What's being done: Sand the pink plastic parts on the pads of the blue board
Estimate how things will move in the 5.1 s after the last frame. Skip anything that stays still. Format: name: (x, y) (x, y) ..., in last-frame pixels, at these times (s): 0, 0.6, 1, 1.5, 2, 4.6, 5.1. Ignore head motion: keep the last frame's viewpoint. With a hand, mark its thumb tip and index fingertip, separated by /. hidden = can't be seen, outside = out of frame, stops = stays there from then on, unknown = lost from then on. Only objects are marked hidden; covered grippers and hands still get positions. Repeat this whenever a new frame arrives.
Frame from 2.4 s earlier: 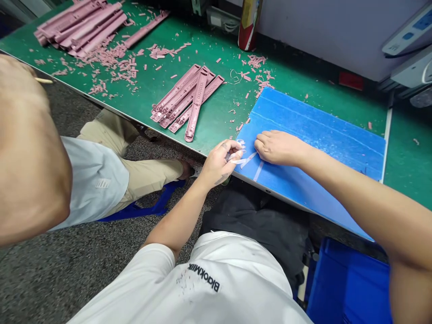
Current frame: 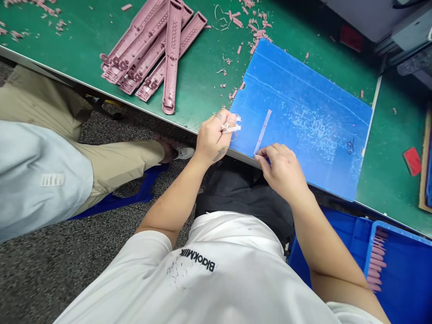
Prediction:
bunch of used tape strips: (232, 126) (235, 128) (292, 172) (323, 205) (333, 220) hidden hidden
used translucent tape strip: (263, 131) (409, 49) outside (426, 240) hidden hidden hidden
left hand: (236, 116)/(233, 129) (247, 132)/(241, 125) (304, 167)/(289, 174) (346, 208)/(331, 210) (353, 231)/(327, 220) (309, 211)/(307, 216) (267, 136)/(269, 145)
right hand: (258, 156)/(257, 160) (382, 65)/(360, 85) (339, 175)/(323, 173) (323, 200)/(313, 185) (368, 228)/(332, 210) (327, 232)/(310, 231) outside/(403, 139)

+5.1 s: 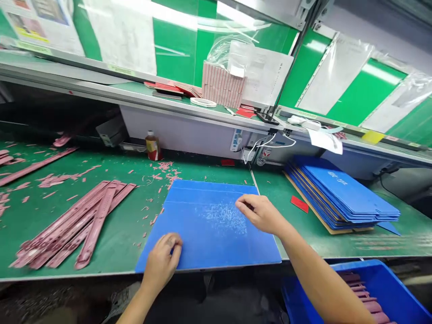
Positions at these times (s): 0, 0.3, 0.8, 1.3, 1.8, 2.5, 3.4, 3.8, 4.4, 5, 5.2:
white tape roll: (203, 102) (203, 102) (203, 102) (200, 130) (225, 263) (255, 292) (294, 317) (279, 270) (270, 275) (267, 274) (266, 272)
left hand: (177, 240)/(181, 247) (179, 240)/(185, 245) (179, 239)/(186, 241) (180, 240)/(185, 235) (224, 258)/(228, 257) (259, 275)/(246, 284) (267, 246)/(262, 244) (268, 260)/(263, 266) (254, 222)/(254, 225) stops
right hand: (236, 205)/(237, 213) (240, 200)/(243, 208) (218, 160)/(218, 165) (202, 144)/(202, 144) (234, 262)/(232, 261) (240, 318)/(242, 308) (299, 314)/outside (286, 281)/(275, 286) (271, 258)/(264, 286) (268, 262)/(266, 290) (267, 263)/(267, 290)

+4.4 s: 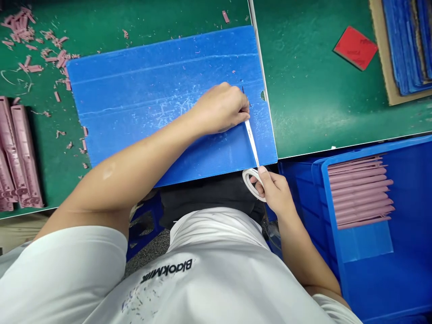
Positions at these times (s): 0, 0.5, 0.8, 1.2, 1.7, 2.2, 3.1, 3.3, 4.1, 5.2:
white tape roll: (255, 184) (253, 180) (252, 177) (252, 177) (252, 177) (251, 177) (253, 176) (253, 176) (253, 187) (240, 186)
left hand: (243, 116)/(245, 120) (243, 111)/(245, 115) (244, 112)/(245, 114) (244, 112)/(243, 115) (246, 112)/(245, 114) (243, 110)/(243, 112) (255, 162)/(272, 126) (253, 164)/(270, 128) (251, 171)/(260, 159) (233, 111)/(234, 115)
right hand: (260, 166)/(252, 185) (257, 167)/(254, 186) (256, 168)/(255, 186) (256, 169)/(255, 187) (256, 169)/(255, 186) (255, 168)/(254, 186) (255, 168)/(251, 181) (255, 168)/(253, 182) (258, 189)/(253, 196) (250, 170)/(242, 186)

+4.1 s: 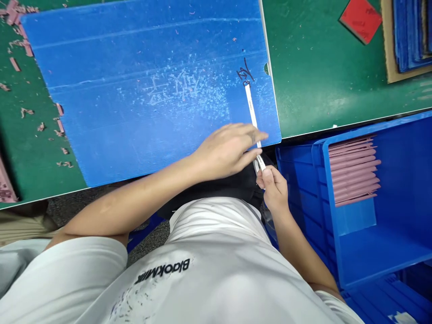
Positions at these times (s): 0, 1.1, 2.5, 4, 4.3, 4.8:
white tape roll: (260, 167) (246, 167) (248, 162) (245, 171) (233, 182) (251, 170)
left hand: (256, 151)/(265, 139) (235, 87)/(235, 92) (236, 87)/(236, 87) (248, 148)/(248, 141) (249, 145)/(249, 140) (247, 174)/(247, 173)
right hand: (264, 169)/(257, 178) (256, 149)/(245, 169) (254, 154)/(250, 172) (253, 153)/(250, 171) (246, 166)/(243, 181) (246, 182)/(244, 185)

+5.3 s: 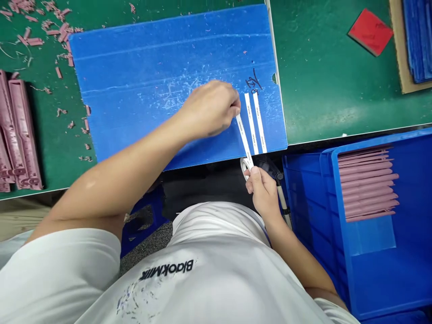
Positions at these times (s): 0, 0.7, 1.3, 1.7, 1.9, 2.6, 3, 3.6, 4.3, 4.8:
white tape roll: (246, 169) (242, 168) (242, 168) (241, 167) (242, 167) (243, 165) (214, 189) (237, 184) (165, 195) (115, 203)
white tape strip: (244, 138) (243, 128) (242, 127) (242, 127) (242, 126) (240, 116) (240, 125) stops
left hand: (235, 109)/(236, 117) (233, 95)/(237, 100) (232, 94)/(237, 100) (231, 92)/(236, 98) (231, 94)/(238, 100) (245, 148)/(244, 147) (245, 152)/(242, 155) unknown
right hand: (254, 167)/(244, 178) (247, 155)/(243, 173) (247, 155)/(243, 173) (246, 154)/(243, 173) (246, 155)/(244, 173) (246, 155)/(245, 174) (230, 163)/(226, 179) (238, 187)/(234, 187) (159, 211)/(168, 202) (89, 187)/(124, 191)

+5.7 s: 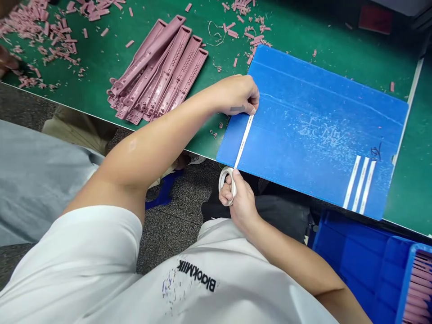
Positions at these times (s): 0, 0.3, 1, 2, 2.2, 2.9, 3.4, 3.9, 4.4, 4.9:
white tape roll: (227, 186) (228, 186) (227, 184) (229, 184) (228, 184) (228, 184) (229, 184) (229, 184) (188, 186) (229, 187)
left hand: (250, 114)/(252, 114) (250, 112)/(253, 115) (249, 112)/(254, 110) (256, 114)/(261, 115) (258, 107)/(266, 109) (253, 114)/(258, 115) (253, 126)/(262, 121) (236, 164)/(233, 164) (235, 165)/(232, 164) (224, 192)/(232, 184)
right hand: (235, 166)/(227, 183) (236, 166)/(228, 183) (234, 165)/(229, 181) (235, 166)/(229, 181) (235, 166)/(228, 182) (235, 166)/(228, 181) (235, 165)/(228, 181) (235, 164)/(229, 180) (192, 190)/(192, 203) (216, 200)/(222, 198)

